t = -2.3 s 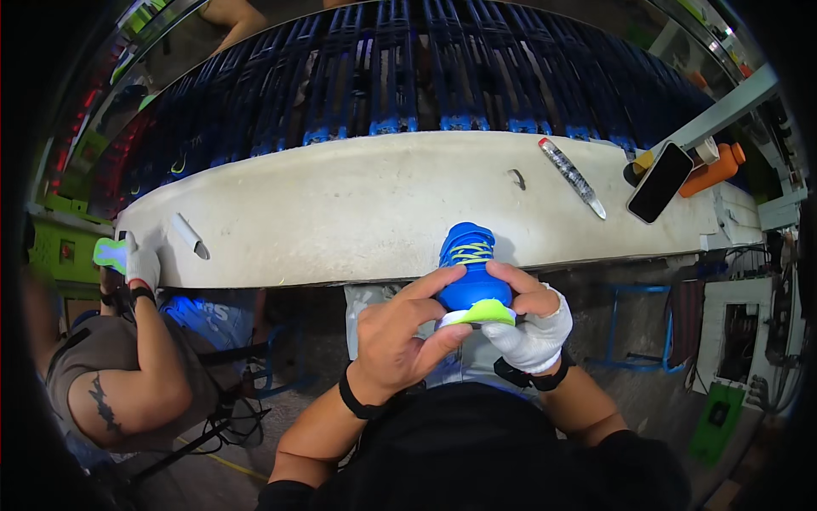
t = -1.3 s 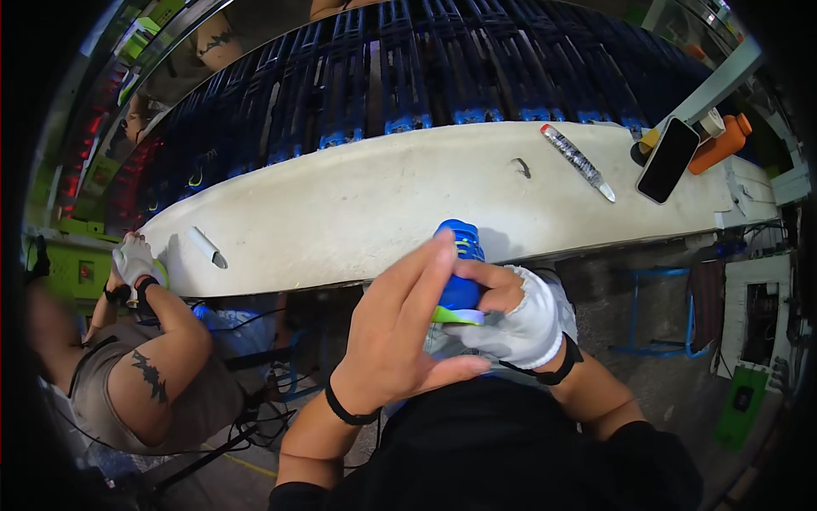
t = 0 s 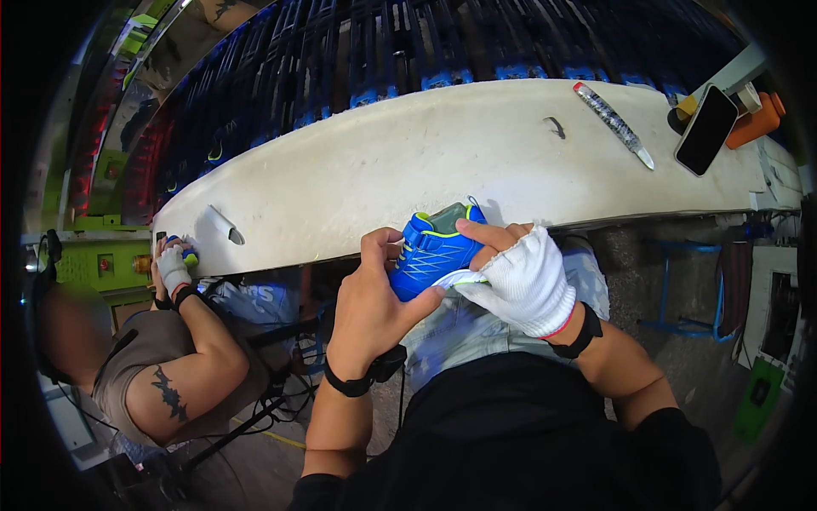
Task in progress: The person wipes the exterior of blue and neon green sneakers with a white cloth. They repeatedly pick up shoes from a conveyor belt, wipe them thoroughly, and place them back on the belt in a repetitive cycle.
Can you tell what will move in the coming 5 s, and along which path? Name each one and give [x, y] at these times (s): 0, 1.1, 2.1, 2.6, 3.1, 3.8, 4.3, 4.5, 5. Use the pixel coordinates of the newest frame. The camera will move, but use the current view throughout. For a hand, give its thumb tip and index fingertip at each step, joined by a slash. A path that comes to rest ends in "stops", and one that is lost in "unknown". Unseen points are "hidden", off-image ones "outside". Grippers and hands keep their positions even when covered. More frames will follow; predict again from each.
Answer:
blue sneaker with white and green sole: [434, 255] [545, 247] [525, 253] [541, 238] [552, 235] [537, 244] [513, 253] [511, 258] [526, 230]
left hand: [436, 291]/[393, 237] [527, 290]/[515, 271] [520, 313]/[514, 304] [542, 312]/[503, 279] [558, 303]/[508, 264] [546, 328]/[540, 267] [525, 328]/[519, 274] [512, 334]/[508, 278] [465, 257]/[466, 224]
right hand: [468, 287]/[477, 265] [526, 352]/[562, 250] [510, 334]/[538, 288] [555, 310]/[585, 252] [573, 291]/[601, 243] [537, 318]/[568, 285] [534, 302]/[548, 300] [503, 324]/[522, 298] [628, 186]/[568, 175]

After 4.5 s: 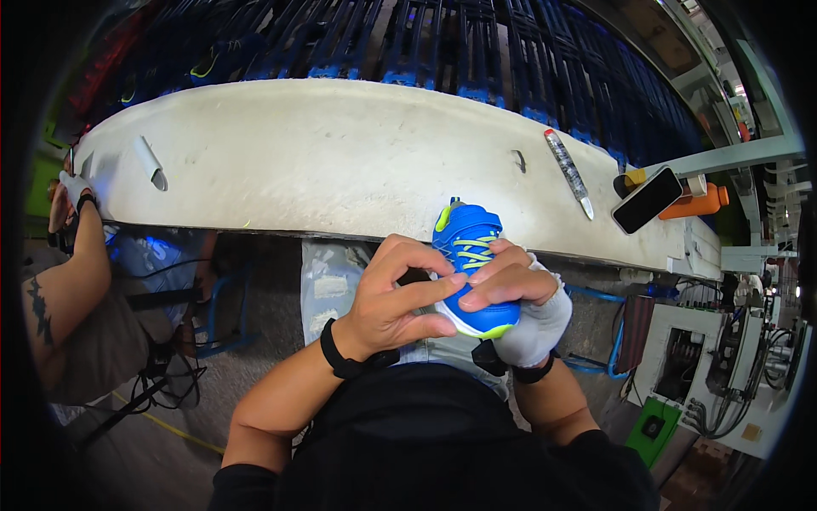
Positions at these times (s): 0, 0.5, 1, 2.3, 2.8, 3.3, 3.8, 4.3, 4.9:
blue sneaker with white and green sole: [474, 266] [486, 244] [479, 171] [536, 181] [542, 221] [434, 251] [390, 245] [393, 257] [384, 253]
left hand: [458, 340]/[463, 284] [409, 258]/[429, 225] [462, 217]/[477, 126] [516, 210]/[515, 159] [512, 244]/[538, 196] [438, 349]/[446, 220] [388, 300]/[364, 244] [380, 297]/[368, 260] [376, 288]/[345, 252]
right hand: [458, 328]/[484, 304] [588, 227]/[538, 205] [492, 173]/[496, 106] [593, 173]/[549, 136] [561, 209]/[562, 196] [434, 277]/[477, 262] [398, 298]/[419, 295] [389, 300]/[404, 211] [413, 244]/[414, 211]

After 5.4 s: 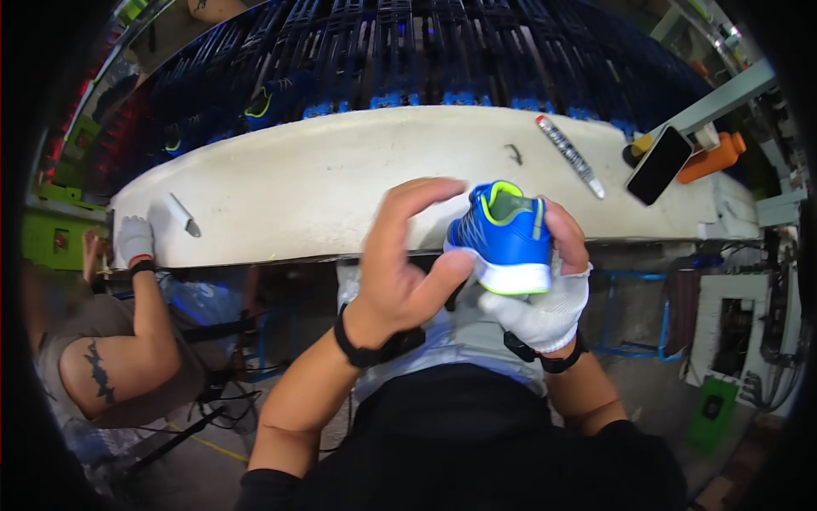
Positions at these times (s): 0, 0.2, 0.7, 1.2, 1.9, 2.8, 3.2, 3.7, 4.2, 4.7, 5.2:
blue sneaker with white and green sole: [503, 239] [547, 237] [529, 231] hidden hidden hidden hidden hidden hidden hidden hidden
blue sneaker upper with green laces: [277, 100] [277, 100] [277, 100] [277, 100] [277, 100] [393, 177] [353, 175] [475, 258] [433, 229] [452, 230] [456, 241]
white and neon green sole: hidden hidden hidden outside outside outside outside outside [559, 197] [465, 275] [469, 288]
left hand: [471, 264]/[448, 195] [539, 237]/[526, 187] [498, 238]/[493, 186] [474, 226]/[471, 222] [439, 162]/[433, 145] [417, 153]/[422, 147] [440, 185]/[451, 148] [511, 233]/[532, 194] [428, 241]/[431, 211] [454, 286]/[428, 270] [462, 299]/[427, 287]
right hand: [476, 313]/[543, 212] [527, 289]/[588, 211] [514, 284]/[575, 215] unknown

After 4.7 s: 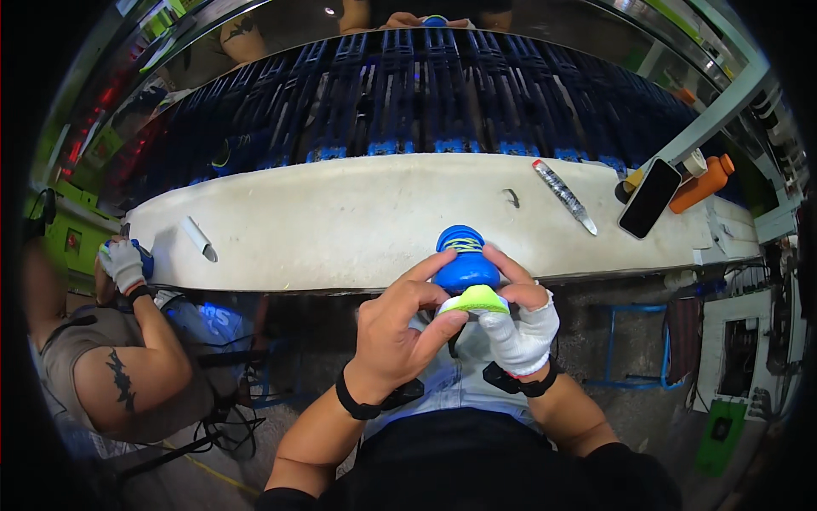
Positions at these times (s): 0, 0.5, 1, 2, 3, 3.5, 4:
blue sneaker upper with green laces: [465, 262] [467, 272] [452, 270] [410, 282] [460, 257] [448, 244] [450, 248]
white and neon green sole: [475, 304] [479, 315] [442, 306] [410, 317] [472, 286] [470, 271] [477, 278]
left hand: [465, 313]/[442, 299] [472, 325]/[441, 314] [457, 333]/[441, 236] [412, 326]/[388, 290] [475, 298]/[491, 268] [461, 276]/[460, 245] [463, 291]/[468, 254]
right hand: [472, 317]/[493, 296] [473, 328]/[508, 307] [442, 318]/[474, 303] [431, 321]/[448, 295] unknown

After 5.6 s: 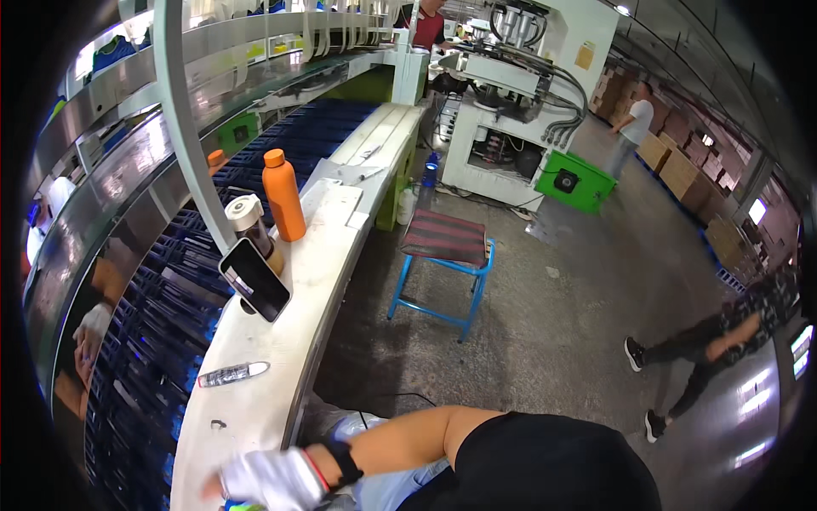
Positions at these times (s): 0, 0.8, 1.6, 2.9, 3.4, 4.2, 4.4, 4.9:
blue sneaker upper with green laces: [237, 506] [254, 482] [238, 492] [220, 459] [244, 449] outside outside outside
white and neon green sole: hidden [282, 483] [261, 494] [213, 446] [232, 437] outside outside outside
left hand: outside [303, 487]/[281, 501] outside [242, 475]/[198, 461] [253, 469]/[215, 458] outside outside outside
right hand: outside/[215, 494] outside/[254, 465] [221, 415]/[224, 440] [197, 434]/[179, 425] [227, 432]/[220, 430] outside/[276, 506] outside outside

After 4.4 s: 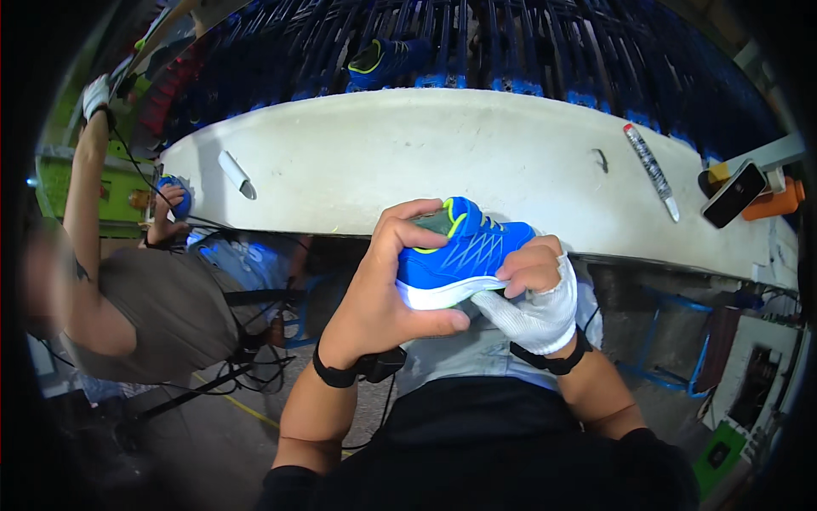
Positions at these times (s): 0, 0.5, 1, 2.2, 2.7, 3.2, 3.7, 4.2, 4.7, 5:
blue sneaker upper with green laces: [462, 250] [458, 258] [457, 272] [628, 265] [611, 247] [590, 248] [679, 200] hidden hidden hidden
white and neon green sole: [453, 293] [462, 295] [452, 313] [617, 311] [596, 279] [578, 282] [659, 242] hidden hidden hidden
blue sneaker upper with green laces: [387, 61] [387, 61] [387, 61] [387, 61] [451, 52] [491, 65] [472, 160] [447, 165] [449, 171] [457, 169]
left hand: [468, 330]/[440, 244] [452, 313]/[418, 258] [457, 325]/[424, 277] [617, 259]/[604, 215] [430, 59]/[423, 31] [484, 77]/[460, 54] [457, 222]/[433, 159] [461, 212]/[432, 165] [454, 220]/[426, 178] [429, 208]/[421, 159]
right hand: [479, 297]/[506, 293] [468, 301]/[494, 236] [481, 270]/[489, 231] [602, 324]/[662, 244] [595, 296]/[643, 228] [566, 295]/[629, 231] [710, 269]/[729, 179] unknown

